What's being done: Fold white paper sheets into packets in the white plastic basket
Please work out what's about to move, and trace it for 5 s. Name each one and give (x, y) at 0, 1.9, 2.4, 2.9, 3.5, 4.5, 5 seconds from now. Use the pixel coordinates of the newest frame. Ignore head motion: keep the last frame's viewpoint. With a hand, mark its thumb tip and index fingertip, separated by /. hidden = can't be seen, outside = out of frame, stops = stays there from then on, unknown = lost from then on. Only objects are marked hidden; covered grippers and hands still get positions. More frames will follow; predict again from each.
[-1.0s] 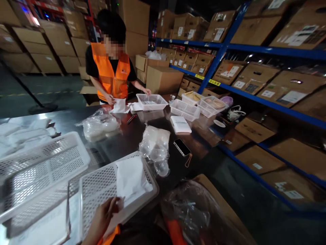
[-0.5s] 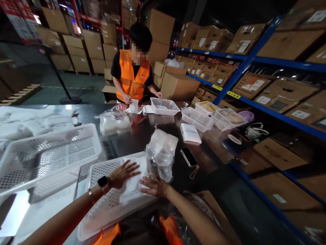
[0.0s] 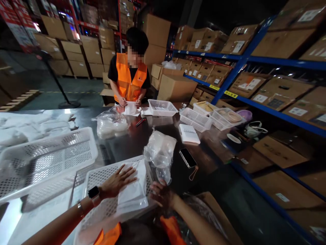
white paper sheet: (132, 185) (132, 168) hidden hidden hidden hidden hidden
white paper sheet: hidden hidden hidden (50, 209) (47, 215) (116, 177) (115, 176)
round translucent plastic piece: (164, 175) (164, 175) (164, 175) (164, 175) (165, 173) (165, 171) (147, 183)
left hand: (121, 183)/(137, 178) (128, 174)/(125, 166) unknown
right hand: (153, 200)/(147, 200) (137, 171)/(139, 159) (136, 168)/(135, 161) (158, 170)/(156, 169) (162, 179)/(160, 176) (160, 175)/(159, 178) unknown

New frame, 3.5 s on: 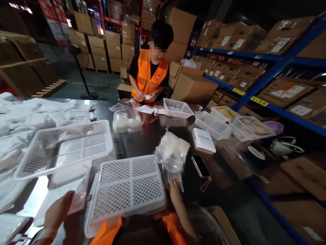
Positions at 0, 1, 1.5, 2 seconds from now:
white paper sheet: (65, 196) (128, 174) (127, 173) (119, 172)
round translucent plastic piece: (175, 179) (178, 179) (157, 187) (135, 196)
left hand: (70, 194)/(73, 195) (125, 183)/(132, 183) (124, 186)/(128, 187) (121, 180)/(125, 181)

